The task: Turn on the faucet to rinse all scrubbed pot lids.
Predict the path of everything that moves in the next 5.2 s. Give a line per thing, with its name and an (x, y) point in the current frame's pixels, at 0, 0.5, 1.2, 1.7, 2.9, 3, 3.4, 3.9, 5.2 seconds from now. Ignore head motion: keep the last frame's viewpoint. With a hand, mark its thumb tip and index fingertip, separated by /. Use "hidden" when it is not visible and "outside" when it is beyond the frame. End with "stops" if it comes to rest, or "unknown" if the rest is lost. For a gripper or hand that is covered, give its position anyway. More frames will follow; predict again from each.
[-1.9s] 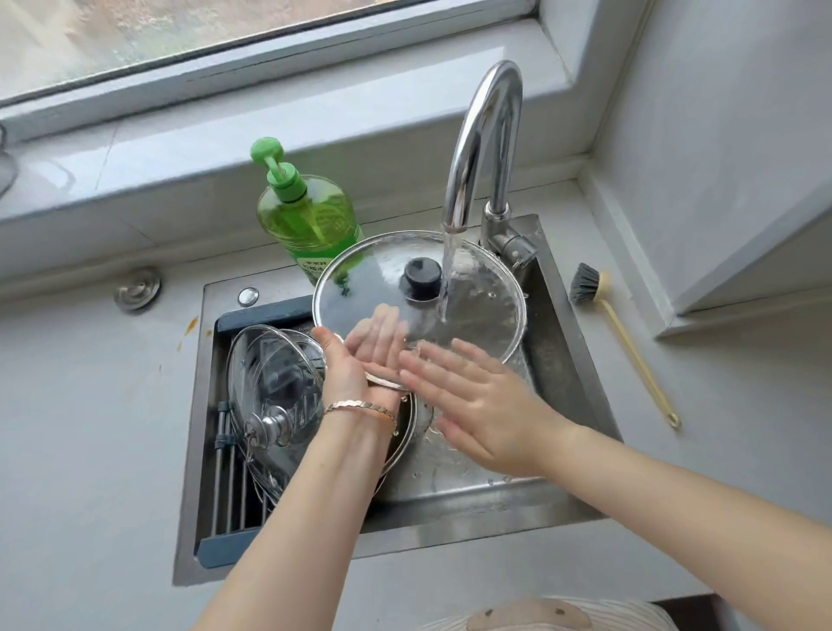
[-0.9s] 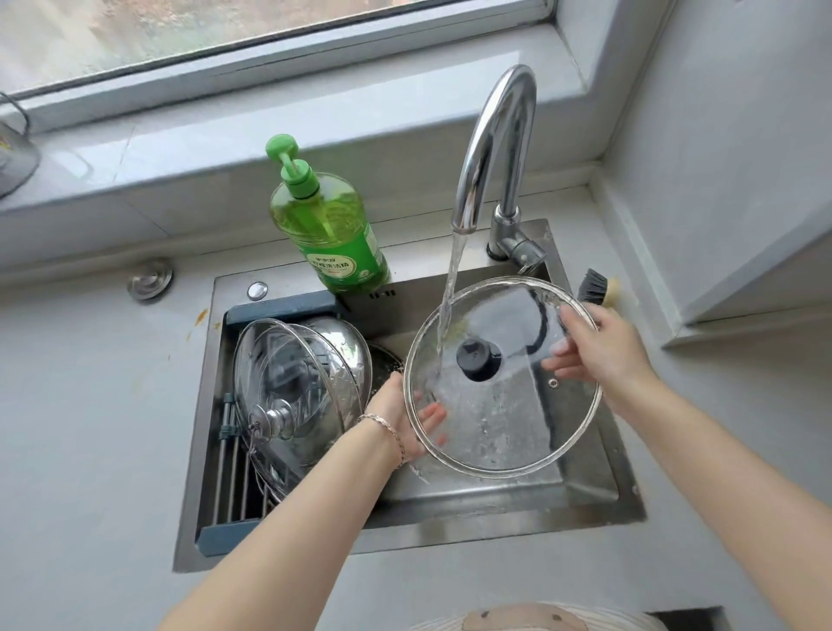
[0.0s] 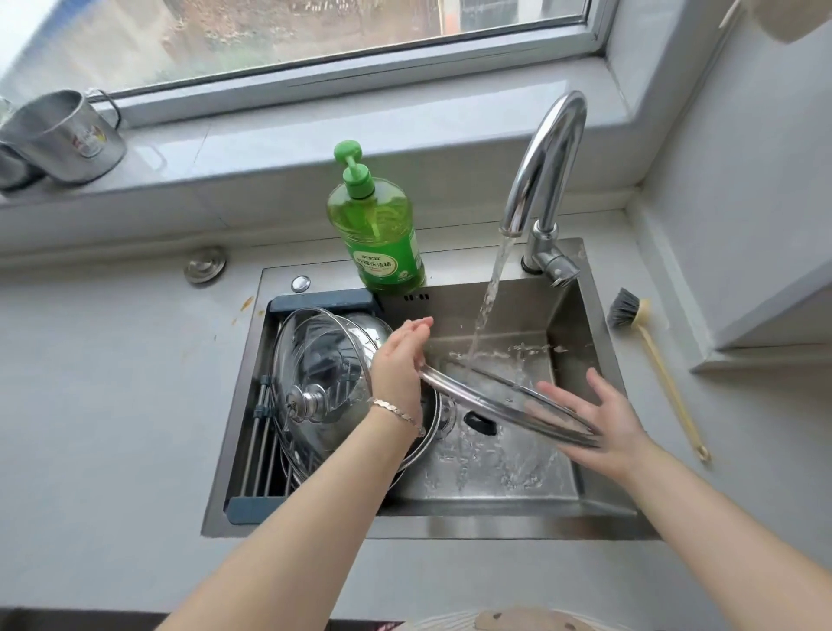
glass lid with black knob: (507, 403) (511, 369) (534, 382) (337, 355) (302, 406) stops
large steel lid with black knob: hidden hidden hidden hidden hidden hidden (425, 402) (448, 411) (528, 391)
left hand: (423, 326)/(443, 344) (413, 311)/(415, 296) (460, 374)/(456, 395) (229, 316)/(259, 363) (380, 400)/(380, 361) (380, 399)/(390, 369) (379, 396)/(382, 383) (377, 395)/(381, 389) (425, 367)/(437, 397)
right hand: (582, 368)/(532, 387) (607, 317)/(580, 318) (601, 407)/(587, 424) (392, 344)/(407, 364) (449, 426)/(446, 432) (444, 450)/(443, 456) (404, 448)/(407, 453) (490, 439)/(496, 433) (628, 411)/(638, 406)

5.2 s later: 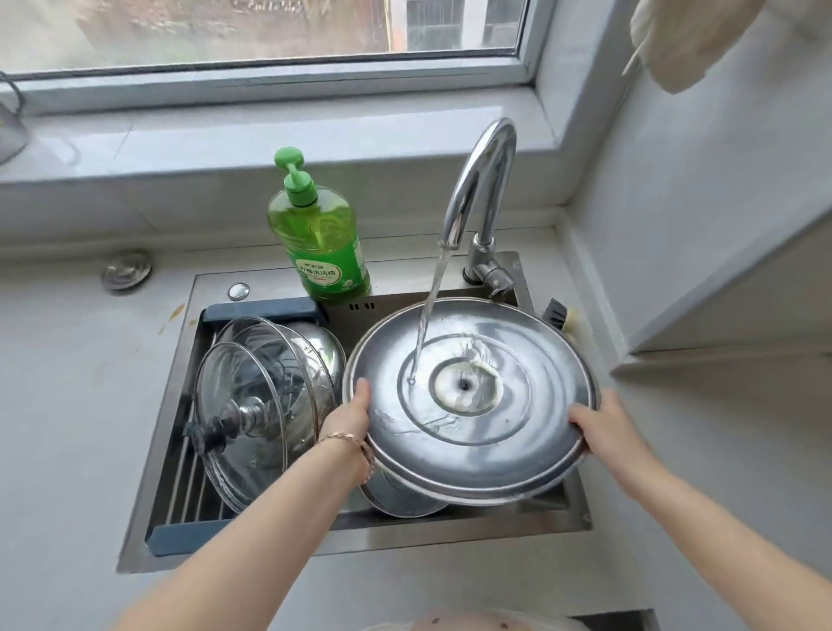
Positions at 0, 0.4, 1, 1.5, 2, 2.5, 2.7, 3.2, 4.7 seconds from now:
large steel lid with black knob: (468, 396) (447, 391) (434, 391) (439, 386) (397, 344) (456, 414) (484, 412) (459, 352) (394, 376)
left hand: (369, 375)/(381, 405) (340, 368)/(355, 393) (331, 360)/(340, 395) (334, 360)/(337, 395) (294, 335)/(294, 391) (362, 381)/(356, 404) (408, 417)/(382, 403) (434, 370)/(437, 398) (310, 296)/(327, 344)
right hand: (556, 410)/(565, 405) (381, 413)/(383, 354) (370, 325)/(382, 286) (400, 306)/(437, 267) (419, 450)/(395, 400) (533, 427)/(526, 404) (564, 400)/(557, 381) (466, 306)/(471, 310) (423, 319)/(419, 316)

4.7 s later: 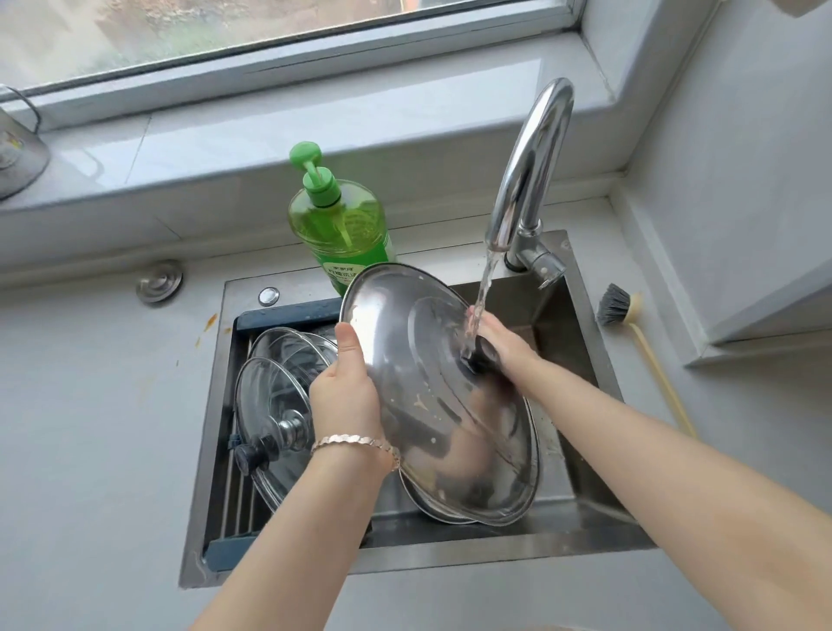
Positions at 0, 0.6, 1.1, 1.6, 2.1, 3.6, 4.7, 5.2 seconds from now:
large steel lid with black knob: (439, 390) (497, 378) (486, 365) (430, 371) (451, 383) (293, 418) (275, 431) (277, 435)
left hand: (342, 317)/(364, 370) (399, 288)/(399, 326) (418, 305)/(423, 321) (338, 343)/(348, 359) (349, 371)/(342, 394) (154, 414)/(174, 435) (237, 458)/(235, 445) (348, 424)/(360, 409)
right hand: (466, 319)/(460, 314) (565, 381)/(573, 411) (562, 366)/(568, 400) (534, 351)/(539, 378) (566, 356)/(562, 392) (385, 404)/(383, 414) (304, 418)/(316, 413) (405, 405)/(404, 421)

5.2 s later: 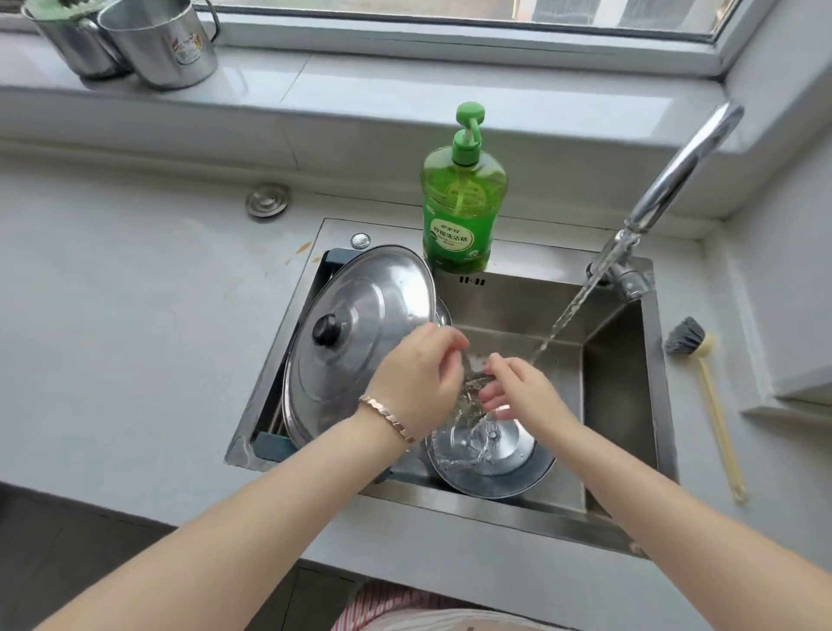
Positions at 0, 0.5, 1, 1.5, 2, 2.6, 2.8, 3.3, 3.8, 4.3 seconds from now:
steel lid with white knob: (491, 440) (510, 426) (589, 406) (612, 388) (580, 351) (565, 344) (576, 344) (592, 349) (597, 390) (584, 347)
left hand: (452, 346)/(461, 339) (482, 418)/(481, 406) (493, 418)/(503, 419) (499, 351)/(504, 382) (476, 314)/(483, 356) (476, 309)/(489, 348) (482, 317)/(492, 344) (489, 320)/(496, 343) (542, 346)/(498, 382) (552, 302)/(571, 327)
right hand: (487, 357)/(479, 372) (533, 460)/(533, 457) (615, 357)/(609, 354) (711, 412)/(680, 364) (542, 334)/(567, 292) (573, 322)/(590, 286) (580, 335)/(624, 315) (515, 378)/(495, 339) (643, 374)/(636, 388) (577, 264)/(561, 252)

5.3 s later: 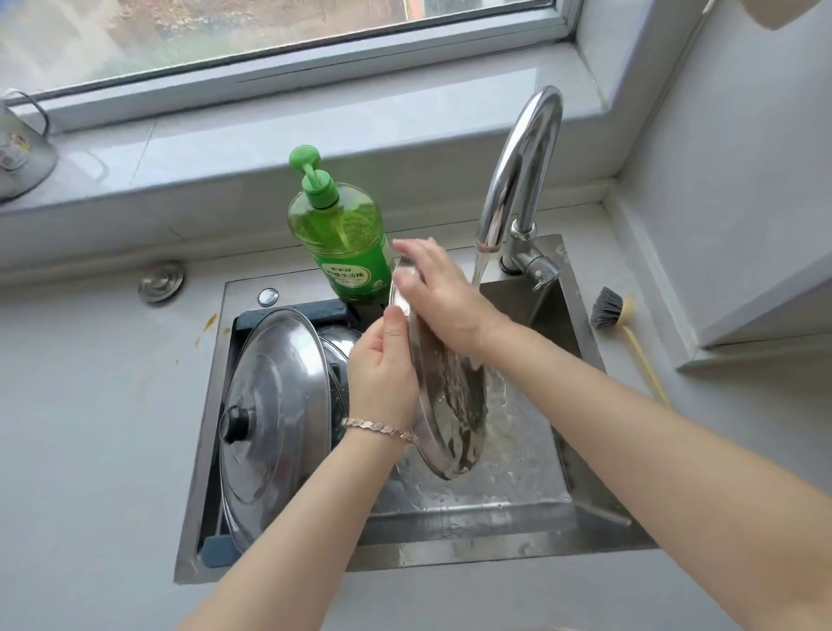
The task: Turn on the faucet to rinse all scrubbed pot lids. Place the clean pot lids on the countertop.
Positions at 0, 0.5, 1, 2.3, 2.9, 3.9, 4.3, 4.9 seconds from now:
large steel lid with black knob: (274, 424) (274, 424) (274, 424) (274, 424) (274, 424) (274, 424) (274, 441) (125, 425)
steel lid with white knob: (439, 371) (415, 354) (413, 336) (384, 370) (476, 362) (451, 419) (424, 423) (362, 456)
left hand: (392, 300)/(420, 345) (345, 310)/(380, 358) (325, 316)/(363, 328) (350, 342)/(338, 353) (479, 311)/(460, 313) (388, 339)/(396, 367) (242, 412)/(238, 391) (98, 377)/(133, 382)
right hand: (395, 265)/(392, 241) (453, 343)/(449, 328) (417, 389)/(406, 332) (452, 350)/(443, 383) (534, 324)/(542, 310) (467, 372)/(477, 400) (427, 378)/(438, 409) (378, 417)/(374, 478)

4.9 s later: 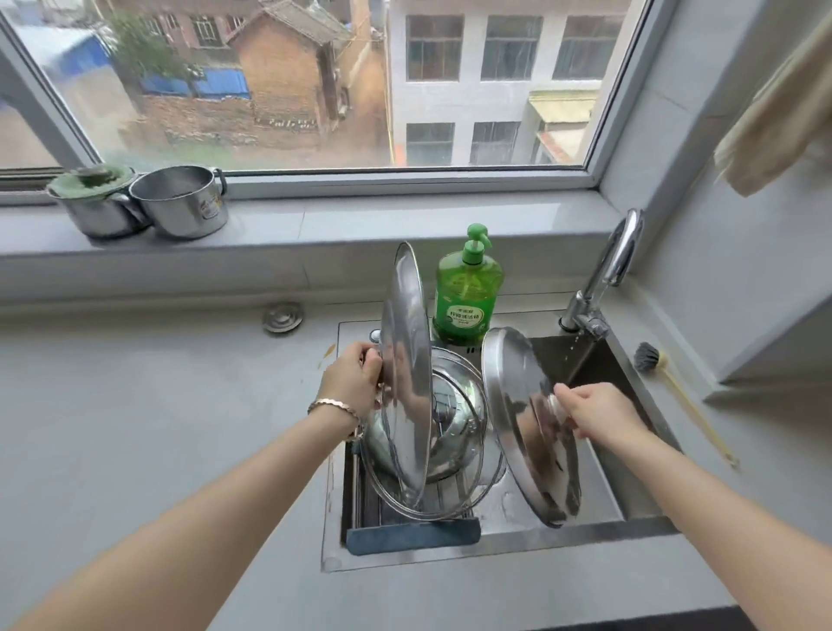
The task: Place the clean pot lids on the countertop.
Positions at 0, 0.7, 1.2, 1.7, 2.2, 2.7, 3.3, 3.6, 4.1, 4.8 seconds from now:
glass lid with black knob: (426, 436) (426, 436) (426, 436) (426, 436) (426, 436) (426, 436) (426, 436) (425, 436) (366, 380) (319, 395)
large steel lid with black knob: (407, 372) (46, 468) outside outside outside outside hidden hidden hidden hidden
steel lid with white knob: (530, 425) (326, 413) (115, 401) (89, 373) (77, 380) (72, 369) stops
left hand: (369, 346)/(381, 355) (42, 420)/(24, 416) outside outside outside outside (272, 412)/(282, 409) (416, 444)/(407, 424) (337, 367)/(332, 370) (295, 380)/(288, 381)
right hand: (557, 386)/(568, 421) (271, 393)/(280, 396) (14, 380)/(46, 369) (16, 347)/(37, 338) (0, 355)/(29, 341) (26, 382)/(48, 380) (341, 435)/(342, 442) (474, 423)/(471, 419) (414, 440)/(422, 419) (407, 454)/(407, 446)

